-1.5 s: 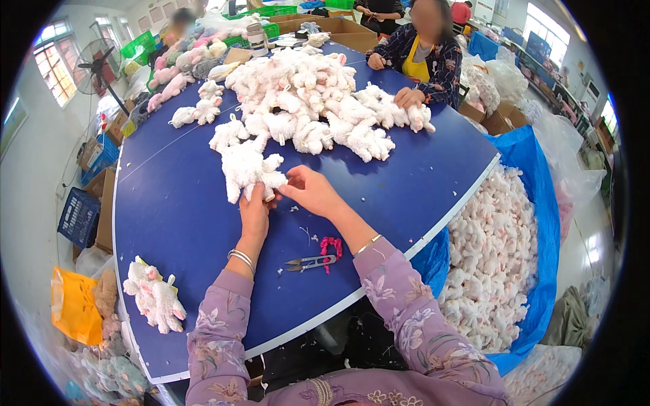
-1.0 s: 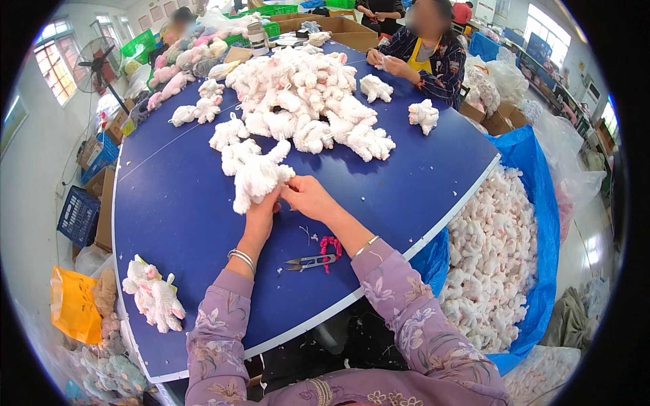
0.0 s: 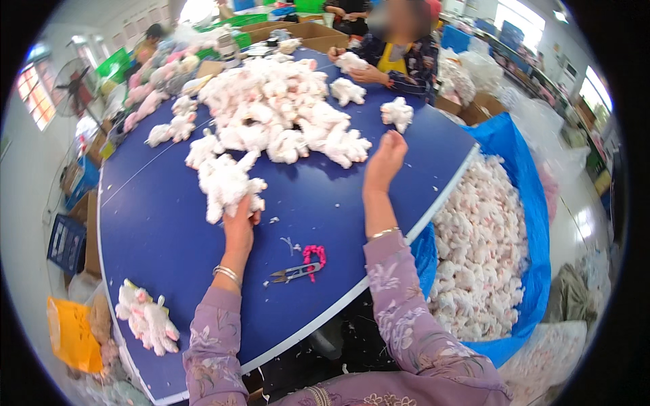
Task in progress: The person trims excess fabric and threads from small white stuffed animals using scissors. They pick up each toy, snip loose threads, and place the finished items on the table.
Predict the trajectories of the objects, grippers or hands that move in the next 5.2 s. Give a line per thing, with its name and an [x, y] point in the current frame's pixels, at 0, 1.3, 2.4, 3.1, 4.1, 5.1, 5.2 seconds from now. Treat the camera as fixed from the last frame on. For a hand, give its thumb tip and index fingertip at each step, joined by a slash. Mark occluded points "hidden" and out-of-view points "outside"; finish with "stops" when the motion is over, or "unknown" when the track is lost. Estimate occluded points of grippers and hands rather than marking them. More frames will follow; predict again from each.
left hand: [249, 193]/[253, 193] [245, 194]/[249, 196] [233, 194]/[239, 193] [235, 191]/[241, 188] [240, 193]/[245, 189] [247, 192]/[249, 186] [246, 192]/[248, 186]
right hand: [393, 138]/[395, 136] [385, 125]/[380, 126] [256, 67]/[275, 40] [243, 207]/[245, 198] [260, 194]/[268, 186] [254, 204]/[262, 201] [254, 204]/[263, 201]

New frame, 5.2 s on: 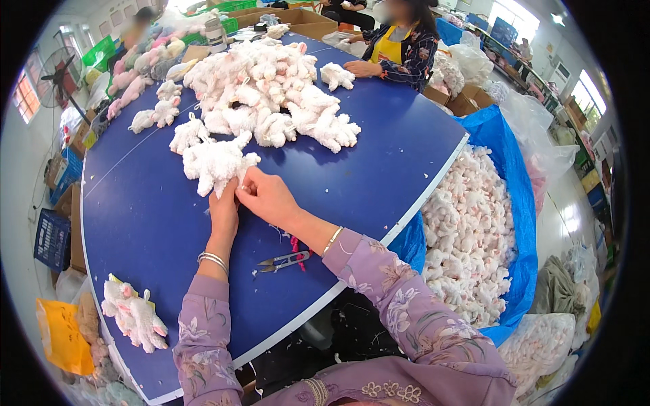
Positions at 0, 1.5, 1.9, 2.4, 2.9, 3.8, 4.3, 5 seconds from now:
white plush lamb: [220, 164] [243, 181] [453, 94] hidden hidden hidden hidden hidden
white plush lamb: [336, 132] [336, 132] [336, 132] [346, 116] [246, 182] [249, 151] [232, 164] [236, 164]
left hand: [233, 179]/[234, 172] [224, 171]/[234, 167] [217, 171]/[233, 173] [233, 170]/[243, 173] [245, 180]/[246, 167] [236, 167]/[250, 163] [239, 169]/[242, 162] [226, 167]/[241, 160]
right hand: [240, 190]/[250, 188] [256, 205]/[260, 209] [408, 141]/[375, 89] [342, 118]/[347, 111] [256, 177]/[261, 175] [264, 168]/[264, 162] [253, 186]/[256, 182] [275, 157]/[274, 165]

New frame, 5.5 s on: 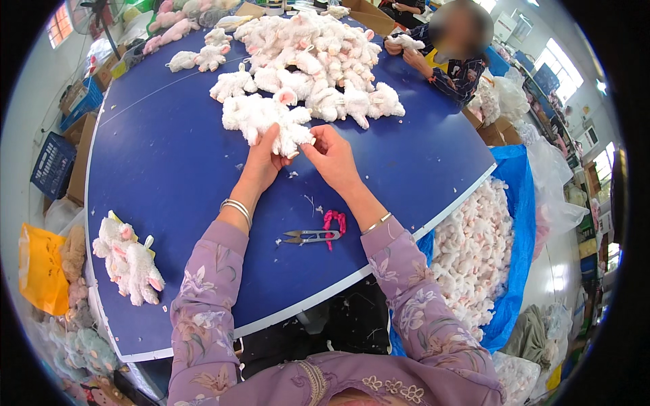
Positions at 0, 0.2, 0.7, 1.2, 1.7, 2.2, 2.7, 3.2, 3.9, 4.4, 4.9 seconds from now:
white plush lamb: [278, 126] [274, 123] [264, 122] [269, 123] [273, 126] [275, 128] [385, 96] hidden hidden hidden hidden
white plush lamb: [326, 104] [326, 104] [326, 104] [326, 104] [326, 104] [326, 104] [326, 104] [321, 105] [306, 135] [315, 129] [318, 131]
left hand: [277, 127]/[284, 124] [288, 136]/[284, 126] [279, 132]/[277, 127] [289, 135]/[285, 131] [288, 134]/[287, 131] [289, 133]/[291, 129] [276, 124]/[290, 139] [289, 132]/[296, 143] [294, 136]/[293, 129] [290, 133]/[288, 140] [280, 124]/[294, 137]
right hand: [303, 145]/[310, 138] [304, 144]/[312, 140] [295, 147]/[302, 151] [293, 152]/[296, 149] [292, 164]/[300, 159] [312, 137]/[325, 129] [406, 107]/[389, 95] [317, 121]/[326, 102] [324, 122]/[320, 129] [345, 113]/[336, 113] [340, 110]/[334, 111]

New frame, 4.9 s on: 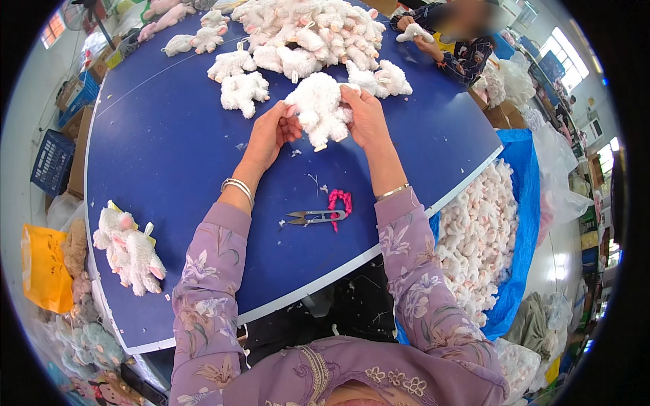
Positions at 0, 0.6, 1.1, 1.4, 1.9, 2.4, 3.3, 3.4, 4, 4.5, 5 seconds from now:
white plush lamb: [321, 109] [292, 108] [245, 89] [79, 176] [137, 238] [127, 226] [113, 234] stops
white plush lamb: [245, 91] [245, 91] [245, 91] [245, 91] [245, 91] [245, 91] [245, 91] [245, 91] [245, 91] [245, 91] [254, 134]
white plush lamb: [232, 65] [232, 65] [232, 65] [232, 65] [232, 65] [232, 65] [232, 65] [232, 65] [232, 65] [232, 65] [292, 72]
white plush lamb: [208, 39] [208, 39] [208, 39] [208, 39] [208, 39] [208, 39] [208, 39] [208, 39] [208, 39] [208, 39] [288, 38]
pile of white plush lambs: [312, 36] [312, 36] [312, 36] [312, 36] [312, 36] [312, 36] [312, 36] [312, 36] [346, 54] [379, 83] [379, 83]
left hand: [281, 102]/[296, 115] [275, 104]/[280, 97] [227, 100]/[225, 95] [61, 186]/[64, 174] [86, 247]/[82, 241] [129, 229]/[105, 216] [209, 65]/[198, 62] [213, 52]/[205, 49] [322, 36]/[315, 32] [267, 22]/[251, 8] [289, 50]/[279, 42]
right hand: [344, 87]/[337, 88] [317, 108]/[314, 109] [326, 104]/[324, 114] [322, 104]/[322, 112] [330, 103]/[329, 111] [320, 109]/[319, 115] [310, 123]/[311, 129] [306, 127]/[308, 132] [304, 136]/[306, 139] [303, 142]/[305, 145] [306, 140]/[308, 144]

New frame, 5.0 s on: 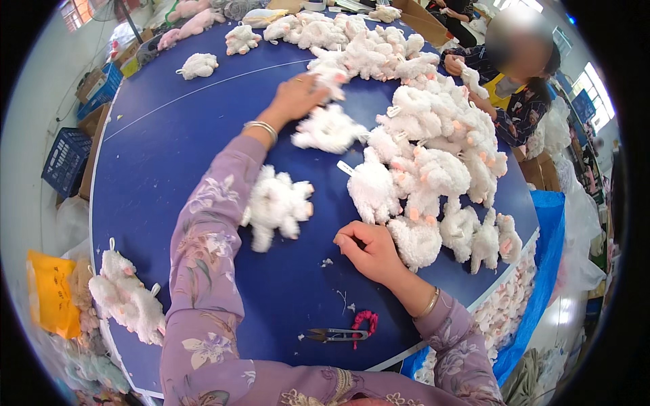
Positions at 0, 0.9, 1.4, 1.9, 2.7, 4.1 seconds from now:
white plush lamb: [276, 205] [319, 146] stops
white plush lamb: [329, 129] [341, 147] [341, 147] [341, 147] [341, 147] hidden
white plush lamb: [327, 77] [359, 101] [359, 101] [359, 101] hidden hidden
white plush lamb: [198, 66] [198, 66] [198, 66] [198, 66] [241, 57] hidden
white plush lamb: [242, 40] [242, 40] [242, 40] [242, 40] [269, 41] hidden
left hand: [326, 92]/[315, 76] [247, 81]/[221, 71] [225, 78]/[205, 64] [210, 82]/[188, 77] [256, 39]/[251, 36] [311, 19]/[297, 7]
right hand: [339, 240]/[339, 242] [325, 272]/[334, 274] [347, 311]/[349, 314] [235, 282]/[228, 264] [243, 171]/[246, 170] [238, 168]/[241, 170]

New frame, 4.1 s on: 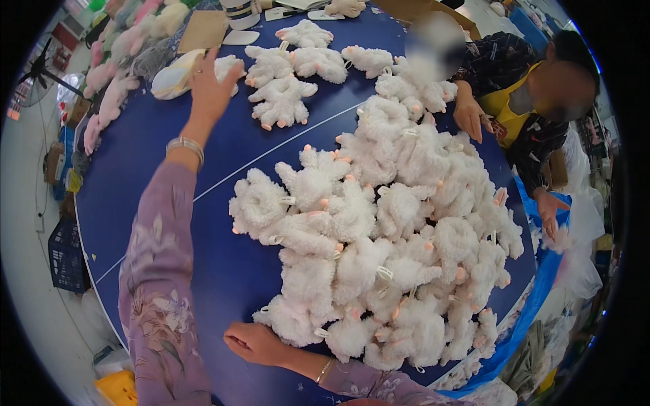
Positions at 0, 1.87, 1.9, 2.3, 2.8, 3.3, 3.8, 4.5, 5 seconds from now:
pile of white plush lambs: [396, 239] [431, 292] [434, 302] [417, 303] stops
left hand: [240, 67]/[215, 49] [448, 365]/[493, 335] [453, 379]/[499, 352] outside outside/[325, 404] outside/[328, 395] [330, 397]/[333, 392] [299, 348]/[274, 347] [303, 342]/[295, 343]
right hand: [229, 341]/[232, 340] [274, 402]/[266, 397] [284, 405]/[279, 399] outside outside outside outside [322, 359]/[324, 355] [343, 352]/[342, 346]

